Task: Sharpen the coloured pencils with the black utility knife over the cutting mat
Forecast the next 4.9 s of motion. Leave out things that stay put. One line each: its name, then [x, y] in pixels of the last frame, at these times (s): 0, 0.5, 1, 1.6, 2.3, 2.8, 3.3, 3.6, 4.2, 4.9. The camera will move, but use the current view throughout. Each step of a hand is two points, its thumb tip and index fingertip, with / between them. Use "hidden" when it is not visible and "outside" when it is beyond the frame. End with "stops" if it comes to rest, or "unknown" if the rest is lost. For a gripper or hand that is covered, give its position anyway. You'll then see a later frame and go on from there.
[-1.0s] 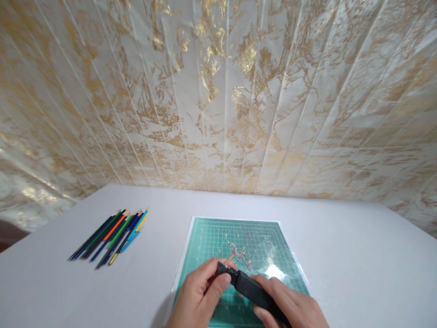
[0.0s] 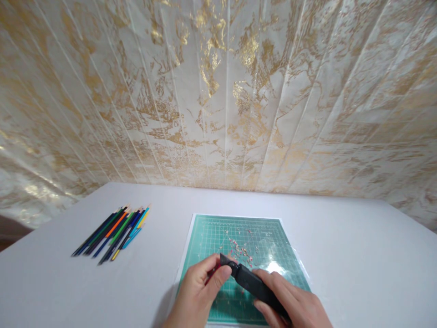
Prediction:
left hand: [231, 263]/[232, 274] [230, 267]/[237, 253] [231, 267]/[238, 257] [234, 263]/[223, 284] [231, 265]/[241, 256] [230, 268]/[239, 264] [232, 265]/[225, 284] [233, 263]/[224, 284] [230, 266]/[238, 268] [230, 268]/[239, 266]

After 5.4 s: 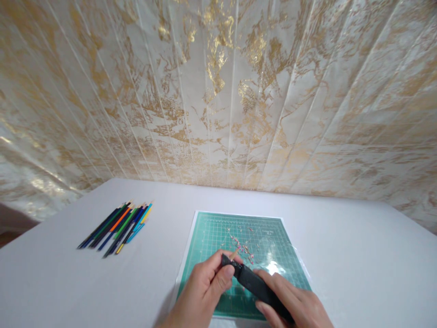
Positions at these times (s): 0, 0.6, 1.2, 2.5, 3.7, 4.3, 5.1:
left hand: [234, 264]/[240, 270] [235, 262]/[224, 281] [234, 259]/[233, 265] [233, 262]/[231, 276] [233, 264]/[242, 257] [233, 264]/[241, 266] [232, 264]/[241, 265]

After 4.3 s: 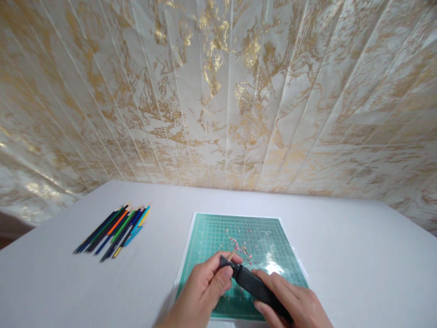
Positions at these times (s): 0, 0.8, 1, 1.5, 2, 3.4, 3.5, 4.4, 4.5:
left hand: [231, 265]/[239, 267] [230, 265]/[240, 266] [230, 265]/[241, 263] [231, 266]/[240, 262] [235, 262]/[230, 278] [232, 265]/[240, 263] [231, 264]/[240, 262] [233, 260]/[232, 276] [232, 260]/[236, 263]

